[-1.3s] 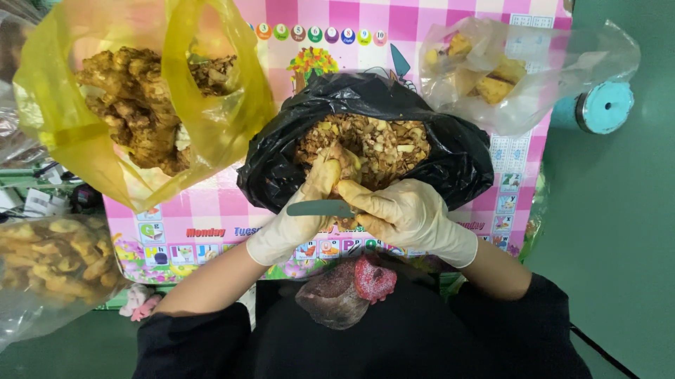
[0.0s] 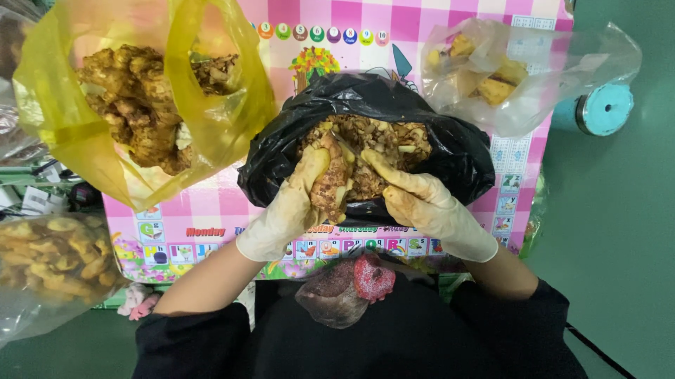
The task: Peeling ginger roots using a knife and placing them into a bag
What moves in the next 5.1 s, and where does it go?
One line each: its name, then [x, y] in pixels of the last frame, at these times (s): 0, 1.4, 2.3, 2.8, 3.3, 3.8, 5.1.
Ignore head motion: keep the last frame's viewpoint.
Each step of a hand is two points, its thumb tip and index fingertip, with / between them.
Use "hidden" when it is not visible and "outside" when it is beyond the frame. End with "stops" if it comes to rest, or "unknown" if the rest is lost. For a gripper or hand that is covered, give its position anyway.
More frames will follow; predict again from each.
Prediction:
knife with yellow handle: [373, 173] [352, 218] [354, 205] [389, 170] [385, 159] [384, 161] [376, 181]
partly peeled ginger root: [331, 181] [343, 201] [338, 200] [333, 187] [333, 184] [332, 186] [346, 192]
left hand: [322, 154]/[343, 152] [335, 201]/[359, 176] [336, 176]/[361, 169] [332, 163]/[349, 171] [326, 156]/[346, 157] [326, 157]/[346, 162] [329, 183]/[358, 169]
right hand: [391, 201]/[374, 165] [369, 225]/[356, 199] [371, 217]/[359, 194] [403, 184]/[396, 155] [401, 172]/[382, 193] [397, 172]/[379, 175] [384, 203]/[375, 158]

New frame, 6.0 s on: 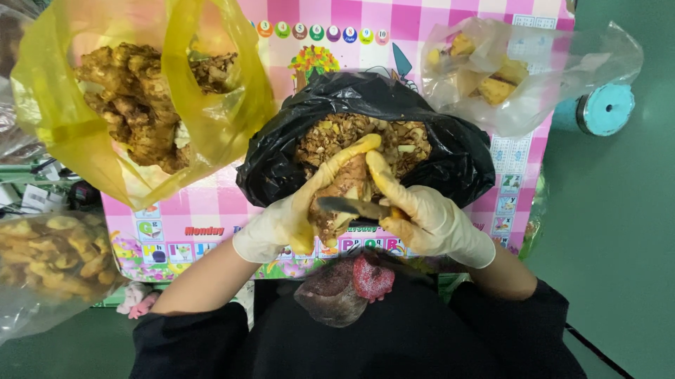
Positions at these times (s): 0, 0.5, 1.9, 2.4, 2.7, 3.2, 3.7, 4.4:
knife with yellow handle: [378, 212] [370, 227] [364, 205] [381, 168] [377, 161] [368, 146] [378, 131] [374, 136]
partly peeled ginger root: [344, 195] [342, 205] [348, 174] [338, 162] [333, 170] [311, 161] [308, 151] [308, 151]
left hand: [334, 202]/[375, 141] [337, 267]/[377, 154] [356, 226]/[372, 141] [369, 198]/[348, 110] [354, 202]/[316, 113] [319, 186]/[305, 134] [342, 171]/[333, 167] [358, 171]/[358, 155]
right hand: [386, 223]/[375, 173] [385, 237]/[364, 187] [376, 212]/[359, 181] [397, 190]/[384, 147] [391, 189]/[398, 161] [382, 163]/[380, 143] [389, 160]/[391, 141] [395, 155]/[394, 131]

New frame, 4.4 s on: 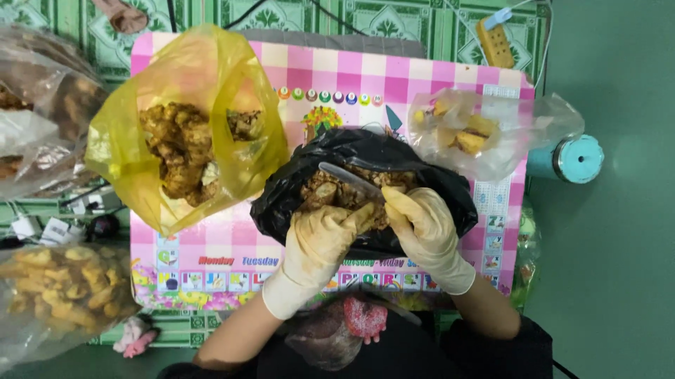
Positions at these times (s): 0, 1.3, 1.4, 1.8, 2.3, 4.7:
knife with yellow handle: [372, 191] [395, 192] stops
left hand: [360, 218]/[360, 205] [382, 252]/[384, 227] [384, 247]/[390, 216] [319, 206]/[363, 161] [375, 265]/[403, 178] [349, 242]/[364, 187]
right hand: [390, 206]/[388, 187] [388, 255]/[376, 241] [407, 265]/[385, 239] [350, 226]/[368, 232] [362, 287]/[369, 295] [338, 312]/[342, 309]

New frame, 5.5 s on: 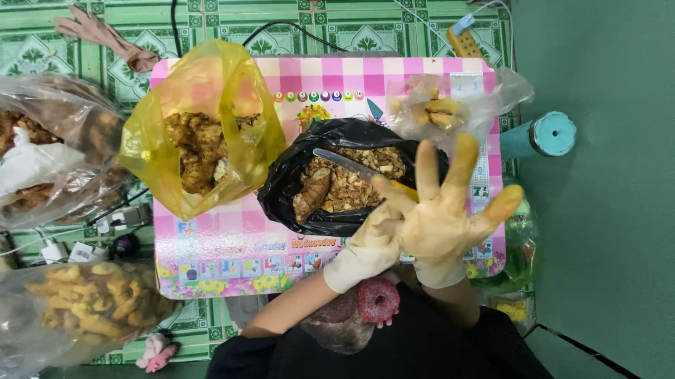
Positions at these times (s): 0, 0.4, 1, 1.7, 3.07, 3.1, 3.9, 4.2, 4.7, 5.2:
knife with yellow handle: [371, 175] [371, 175] [371, 175] [371, 175] [371, 175] [371, 175] [371, 175] [371, 175] [370, 189] [368, 195]
left hand: [407, 227]/[417, 207] [383, 221]/[385, 192] [439, 257]/[413, 256] [435, 245]/[425, 239] [440, 270]/[432, 266] [441, 268]/[430, 264] [394, 337]/[430, 279] [378, 346]/[424, 275] [319, 233]/[310, 193] [398, 253]/[389, 199]
right hand: [512, 187]/[464, 134] [518, 221]/[506, 153] [471, 188]/[489, 128] [440, 200]/[468, 124] [638, 198]/[614, 111] [634, 199]/[616, 112] [409, 250]/[391, 167] [384, 249]/[362, 174] [388, 212]/[388, 188] [405, 227]/[391, 178]

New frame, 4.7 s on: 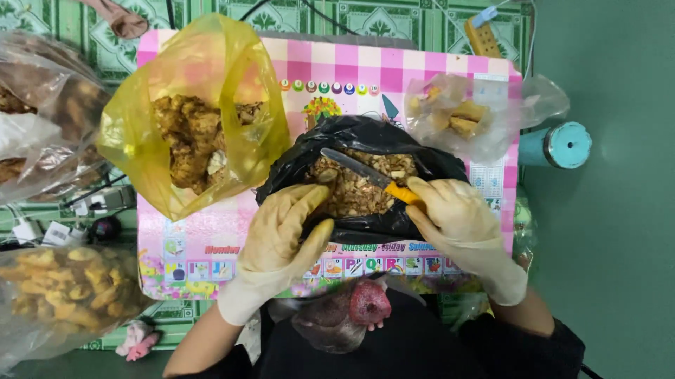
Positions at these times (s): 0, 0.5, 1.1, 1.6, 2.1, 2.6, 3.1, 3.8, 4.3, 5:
knife with yellow handle: [382, 182] [379, 187] [434, 204] [426, 199] [410, 209] [402, 196] [407, 186] [402, 134] [391, 168] [370, 211]
partly peeled ginger root: [322, 180] [322, 180] [322, 180] [322, 180] [322, 180] [322, 180] [315, 183] [318, 157] [338, 166] [347, 182]
black plastic bag of peels: [363, 179] [363, 179] [363, 179] [363, 179] [363, 179] [363, 179] [363, 179] [370, 157] stops
left hand: [334, 231]/[328, 187] [414, 255]/[412, 200] [359, 221]/[351, 165] [275, 178]/[331, 164] [268, 184]/[327, 171] [399, 271]/[403, 214] [329, 200]/[318, 163] [321, 180]/[311, 150] [356, 199]/[347, 179] [346, 193]/[363, 168]
right hand: [405, 210]/[406, 184] [420, 227]/[411, 174] [469, 226]/[454, 198] [438, 229]/[431, 195] [432, 229]/[423, 196] [424, 224]/[419, 201] [416, 216]/[413, 176] [397, 154]/[397, 122] [397, 185]/[388, 145] [376, 217]/[366, 181]

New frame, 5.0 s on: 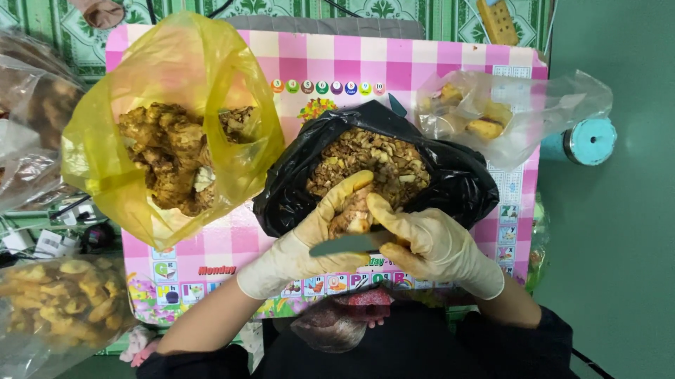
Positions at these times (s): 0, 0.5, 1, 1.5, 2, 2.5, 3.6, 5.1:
knife with yellow handle: [378, 241] [372, 244] [379, 216] [396, 198] [377, 237] [366, 230] [365, 225] [376, 212]
partly peeled ginger root: [352, 213] [355, 220] [351, 223] [345, 210] [352, 221] [346, 227] [347, 231] [346, 236]
left hand: [351, 215]/[369, 183] [354, 231]/[371, 190] [365, 260]/[361, 182] [364, 243]/[352, 165] [351, 208]/[367, 188] [368, 253]/[360, 201] [369, 242]/[369, 238] [367, 248]/[363, 231]
right hand: [384, 247]/[373, 208] [380, 247]/[366, 223] [391, 228]/[374, 201] [400, 210]/[389, 171] [388, 244]/[371, 212] [379, 240]/[366, 215] [375, 232]/[368, 212] [380, 230]/[370, 201]

